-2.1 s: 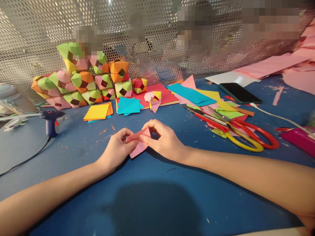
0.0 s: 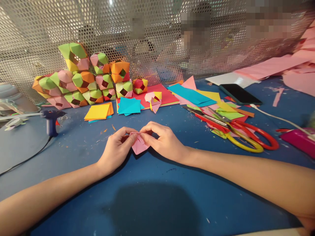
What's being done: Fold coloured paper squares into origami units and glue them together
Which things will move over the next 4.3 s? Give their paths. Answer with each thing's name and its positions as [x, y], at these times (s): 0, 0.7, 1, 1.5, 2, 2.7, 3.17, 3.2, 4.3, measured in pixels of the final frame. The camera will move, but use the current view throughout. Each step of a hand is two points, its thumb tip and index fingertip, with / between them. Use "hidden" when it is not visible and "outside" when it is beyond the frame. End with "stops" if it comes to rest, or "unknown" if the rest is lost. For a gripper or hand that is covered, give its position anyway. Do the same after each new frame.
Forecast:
pink folded origami unit: [140, 144] [140, 143] [139, 141] [138, 140] [140, 143] [142, 147] [142, 151] [142, 151] [139, 144]
left hand: [138, 135]/[139, 136] [136, 135]/[136, 137] [135, 133]/[136, 136] [137, 133]/[139, 134] [139, 134]/[141, 139] [142, 139]/[141, 144] [142, 141]/[142, 146] [142, 141]/[142, 147] [138, 141]/[134, 142]
right hand: [143, 134]/[141, 138] [142, 133]/[144, 139] [141, 134]/[142, 138] [142, 133]/[140, 137] [143, 133]/[142, 138] [144, 135]/[142, 139] [142, 138]/[142, 140] [142, 138]/[142, 140] [139, 140]/[138, 137]

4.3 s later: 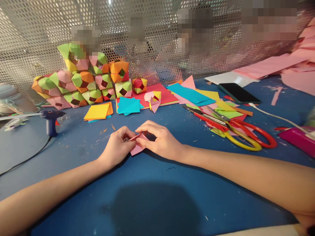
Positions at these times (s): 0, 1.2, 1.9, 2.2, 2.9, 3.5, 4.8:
pink folded origami unit: [138, 144] [136, 138] [137, 139] [139, 140] [131, 134] [123, 128] [125, 130]
left hand: [138, 140]/[134, 141] [136, 133]/[133, 135] [136, 134]/[134, 137] [138, 133]/[137, 136] [130, 128]/[129, 132] [122, 124]/[123, 124] [119, 126]/[121, 121]
right hand: [139, 139]/[138, 137] [140, 132]/[141, 134] [142, 132]/[142, 135] [142, 132]/[143, 137] [139, 131]/[141, 137] [151, 118]/[150, 110] [118, 115]/[115, 114]

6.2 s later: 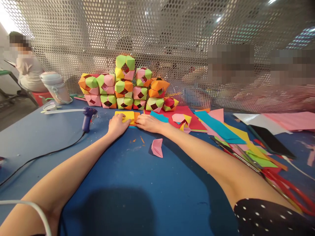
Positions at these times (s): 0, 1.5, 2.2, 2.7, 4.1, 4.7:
pink folded origami unit: [157, 148] [157, 148] [153, 137] [155, 135] stops
orange paper square: [136, 118] [185, 132] [179, 156] [187, 166] [184, 175] [182, 175]
left hand: [129, 120]/[125, 118] [163, 134]/[157, 126] [153, 132]/[155, 126] [171, 165]/[176, 154] [166, 158]/[168, 162] [165, 158]/[168, 162]
right hand: [136, 125]/[137, 125] [206, 128]/[206, 131] [197, 149]/[195, 150] [192, 157]/[188, 152] [193, 179]/[190, 183] [192, 186]/[189, 189]

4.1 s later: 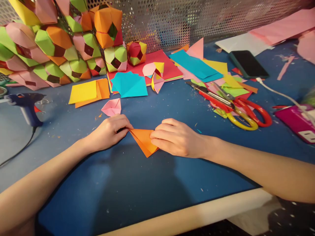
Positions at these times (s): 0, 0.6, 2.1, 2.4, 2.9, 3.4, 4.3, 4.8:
left hand: [129, 129]/[133, 131] [128, 130]/[133, 131] [127, 129]/[132, 131] [126, 128]/[131, 130] [149, 148]/[149, 151] [124, 126]/[122, 129] [146, 151]/[144, 154] [147, 150]/[148, 152]
right hand: [156, 141]/[156, 144] [156, 147]/[156, 149] [158, 153]/[157, 154] [160, 154]/[156, 155] [162, 156]/[159, 157] [163, 156]/[157, 157] [165, 156]/[165, 160] [163, 139]/[151, 138]

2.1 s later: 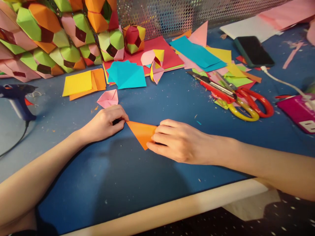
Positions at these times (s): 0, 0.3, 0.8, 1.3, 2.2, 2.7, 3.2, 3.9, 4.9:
orange paper square: [144, 133] [144, 133] [150, 132] [144, 133] [148, 132] [149, 134] [151, 133] [149, 133] [147, 128]
left hand: [124, 121]/[129, 124] [123, 120]/[128, 123] [146, 141]/[147, 144] [121, 118]/[119, 122] [143, 143]/[141, 146] [144, 143]/[145, 144] [143, 143]/[142, 142] [141, 142]/[130, 130] [151, 151]/[153, 150]
right hand: [155, 145]/[154, 146] [157, 146]/[154, 147] [160, 148]/[156, 149] [160, 148]/[154, 149] [162, 148]/[163, 152] [160, 131]/[148, 130] [189, 124]/[188, 133] [182, 129]/[171, 133] [222, 28]/[225, 17]

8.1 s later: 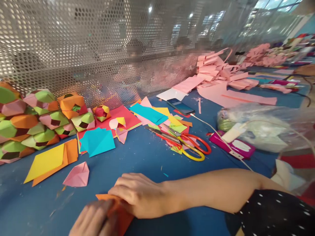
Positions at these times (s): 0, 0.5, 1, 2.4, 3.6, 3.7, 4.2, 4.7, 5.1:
orange paper square: [118, 211] [118, 213] [109, 183] [110, 191] [117, 192] [116, 195] [121, 197] [119, 190] [119, 189]
right hand: [121, 204]/[111, 197] [121, 204]/[110, 195] [119, 170]/[117, 168] [120, 178]/[117, 183] [118, 190]/[126, 190] [117, 197]/[128, 193] [121, 181]/[131, 185] [119, 175]/[128, 177] [119, 178]/[129, 179]

